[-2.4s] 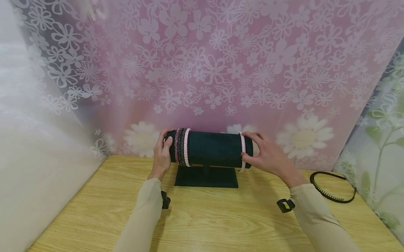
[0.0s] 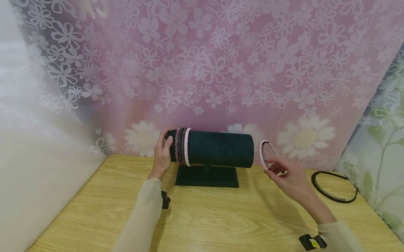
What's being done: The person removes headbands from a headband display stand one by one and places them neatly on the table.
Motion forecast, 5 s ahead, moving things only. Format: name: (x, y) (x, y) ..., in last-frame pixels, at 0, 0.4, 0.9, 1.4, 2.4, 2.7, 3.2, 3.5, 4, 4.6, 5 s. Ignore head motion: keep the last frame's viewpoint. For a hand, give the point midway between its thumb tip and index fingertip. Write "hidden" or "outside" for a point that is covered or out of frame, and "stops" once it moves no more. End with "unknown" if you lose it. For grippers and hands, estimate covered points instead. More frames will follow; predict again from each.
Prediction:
pale pink toothed headband: (264, 154) (270, 165) (275, 174) (276, 178) (285, 179) (286, 179) (299, 178) stops
right hand: (269, 167) (273, 177) (275, 186) (277, 189) (284, 189) (284, 189) (285, 184) (282, 173) (272, 160) (258, 154) (248, 147)

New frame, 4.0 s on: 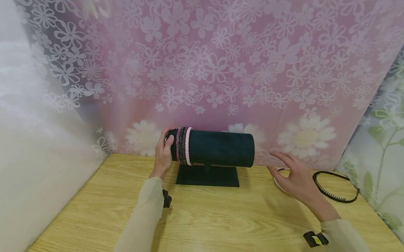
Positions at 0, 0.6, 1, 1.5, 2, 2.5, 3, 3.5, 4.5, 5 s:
right hand: (273, 160) (259, 154) (249, 147) (238, 141) (235, 141) (235, 142) (235, 143) (231, 142) (206, 137) (195, 136)

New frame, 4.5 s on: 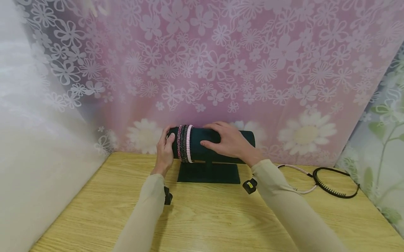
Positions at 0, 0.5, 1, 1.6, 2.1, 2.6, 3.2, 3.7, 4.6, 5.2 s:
pale pink toothed headband: (189, 143) (189, 143) (188, 144) (190, 144) (194, 145) (197, 145) (199, 145) (202, 146) (210, 146) (216, 146)
right hand: (207, 135) (196, 134) (193, 135) (194, 137) (198, 137) (200, 137) (203, 137) (206, 137) (214, 136) (219, 136)

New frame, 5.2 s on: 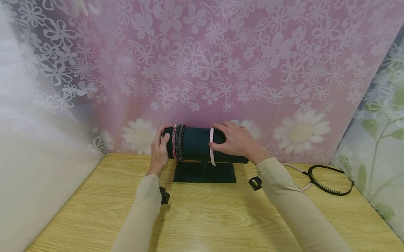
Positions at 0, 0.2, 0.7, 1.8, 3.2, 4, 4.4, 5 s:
pale pink toothed headband: (211, 146) (213, 146) (216, 146) (226, 147) (239, 146) (243, 146) stops
right hand: (214, 135) (215, 135) (219, 136) (228, 135) (240, 137) (244, 136) (248, 143) (250, 153)

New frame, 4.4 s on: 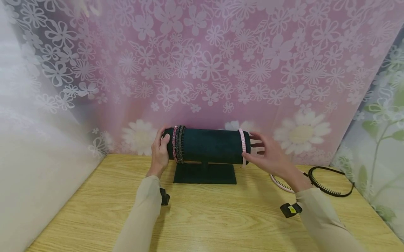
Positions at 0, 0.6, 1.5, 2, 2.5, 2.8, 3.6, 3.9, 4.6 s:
pale pink toothed headband: (244, 146) (243, 146) (250, 144) (255, 156) (256, 167) (255, 171) (248, 175) (246, 176) (244, 177)
right hand: (248, 144) (250, 154) (260, 157) (267, 169) (266, 180) (262, 183) (255, 186) (255, 187) (257, 181)

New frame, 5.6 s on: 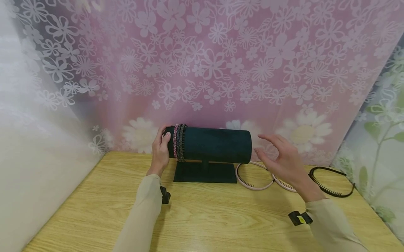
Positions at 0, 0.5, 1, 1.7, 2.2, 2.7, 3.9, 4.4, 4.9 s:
right hand: (261, 144) (242, 140) (227, 137) (206, 133) (196, 130) (190, 130) (186, 135) stops

